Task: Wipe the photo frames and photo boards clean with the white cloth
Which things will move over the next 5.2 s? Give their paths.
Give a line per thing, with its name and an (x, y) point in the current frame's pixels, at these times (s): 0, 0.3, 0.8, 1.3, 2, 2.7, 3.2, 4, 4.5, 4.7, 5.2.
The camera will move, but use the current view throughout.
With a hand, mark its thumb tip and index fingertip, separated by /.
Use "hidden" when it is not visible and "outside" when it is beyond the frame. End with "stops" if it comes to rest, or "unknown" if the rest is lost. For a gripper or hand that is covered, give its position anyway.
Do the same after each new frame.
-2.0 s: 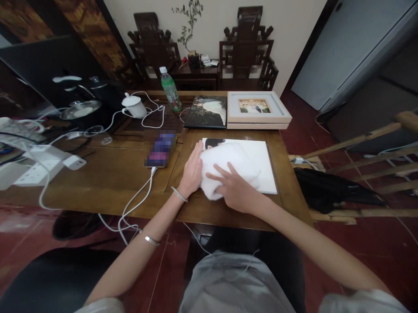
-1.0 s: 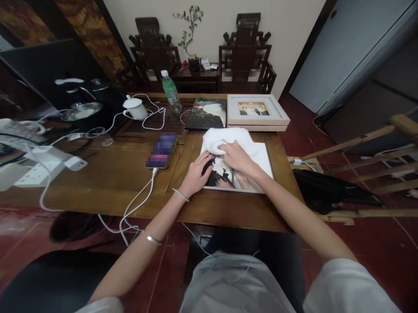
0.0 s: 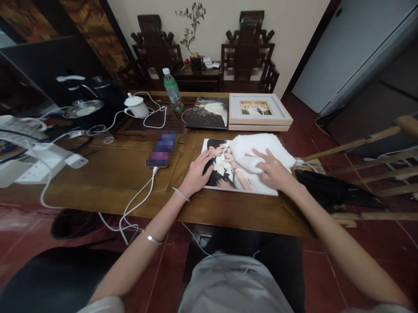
white cloth: (261, 152) (261, 144) (277, 170) (263, 146) (261, 169) (248, 150) (248, 167) (248, 173) (225, 139) (226, 139) (269, 174)
right hand: (265, 172)/(253, 174) (262, 162)/(249, 160) (279, 196)/(272, 202) (265, 163)/(252, 160) (259, 191)/(244, 190) (243, 169)/(231, 165) (249, 188)/(234, 187) (258, 196)/(241, 201) (222, 150)/(212, 151) (227, 155)/(216, 155) (268, 199)/(255, 201)

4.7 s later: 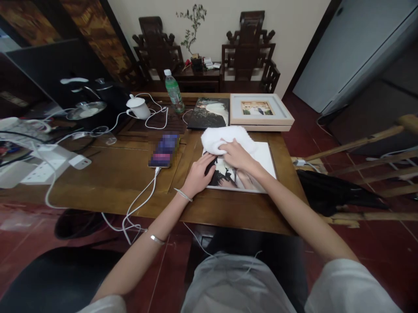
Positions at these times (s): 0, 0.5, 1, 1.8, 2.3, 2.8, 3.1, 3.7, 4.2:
white cloth: (227, 140) (270, 175) (260, 143) (263, 148) (263, 179) (266, 146) (273, 166) (266, 153) (268, 158)
right hand: (229, 155)/(217, 155) (270, 199)/(257, 201) (259, 161)/(246, 157) (261, 165)/(247, 163) (263, 204)/(247, 201) (267, 165)/(253, 161) (269, 188)/(257, 186) (263, 172)/(249, 169) (264, 179)/(251, 176)

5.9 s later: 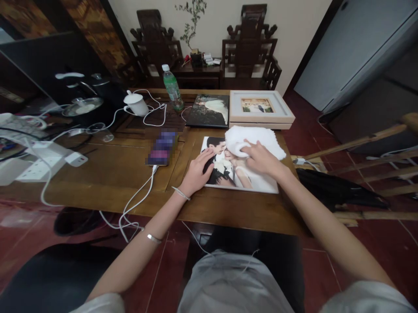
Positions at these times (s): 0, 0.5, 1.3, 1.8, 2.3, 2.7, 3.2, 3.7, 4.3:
white cloth: (253, 143) (254, 178) (252, 148) (250, 178) (252, 149) (251, 174) (259, 146) (255, 172) (257, 158)
right hand: (251, 158)/(238, 156) (253, 203)/(237, 201) (242, 164)/(232, 159) (251, 205)/(235, 206) (244, 169)/(234, 166) (253, 200)/(239, 201) (251, 163)/(241, 159) (257, 196)/(240, 195) (248, 179)/(239, 178)

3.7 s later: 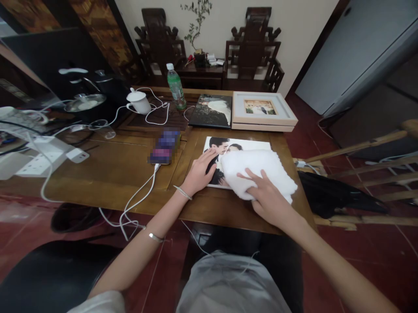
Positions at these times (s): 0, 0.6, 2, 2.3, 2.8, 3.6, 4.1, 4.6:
white cloth: (257, 173) (259, 160) (270, 153) (272, 155) (268, 168) (276, 172) (272, 159) (279, 181)
right hand: (259, 198)/(241, 196) (250, 180)/(241, 179) (270, 171)/(257, 169) (266, 174)/(255, 169) (269, 191)/(254, 192) (273, 195)/(262, 197) (276, 182)/(270, 187) (282, 207)/(276, 216)

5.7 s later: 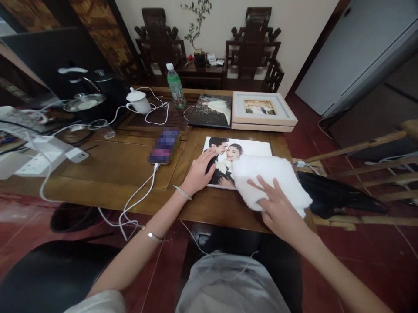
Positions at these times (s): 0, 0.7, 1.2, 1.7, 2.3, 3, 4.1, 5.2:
white cloth: (270, 181) (263, 156) (262, 169) (258, 154) (258, 159) (251, 176) (256, 172) (252, 178)
right hand: (269, 207)/(256, 210) (260, 177)/(246, 175) (267, 192)/(252, 194) (251, 174)/(240, 171) (264, 181)/(249, 183) (254, 203)/(240, 205) (260, 198)/(242, 197) (255, 206)/(242, 211)

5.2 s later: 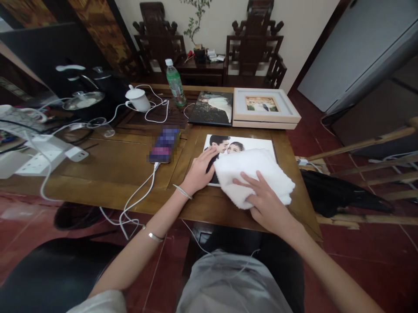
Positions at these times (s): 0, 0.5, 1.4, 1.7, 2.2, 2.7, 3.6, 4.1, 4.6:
white cloth: (253, 177) (266, 162) (269, 152) (268, 143) (259, 168) (239, 153) (228, 137) (259, 169) (281, 140)
white wedding portrait photo board: (241, 163) (241, 163) (241, 163) (241, 163) (241, 163) (241, 163) (241, 163) (239, 166) (257, 132)
left hand: (215, 164)/(221, 152) (215, 163)/(221, 152) (215, 163)/(221, 152) (215, 163)/(221, 152) (215, 163)/(220, 152) (209, 156)/(215, 144) (209, 156)/(213, 148) (190, 156)/(189, 143) (213, 159)/(212, 148)
right hand: (257, 206)/(243, 210) (273, 183)/(258, 186) (271, 170)/(257, 169) (265, 160)/(252, 155) (261, 191)/(245, 190) (236, 173)/(224, 171) (224, 149)/(212, 148) (234, 199)/(237, 196) (262, 165)/(265, 174)

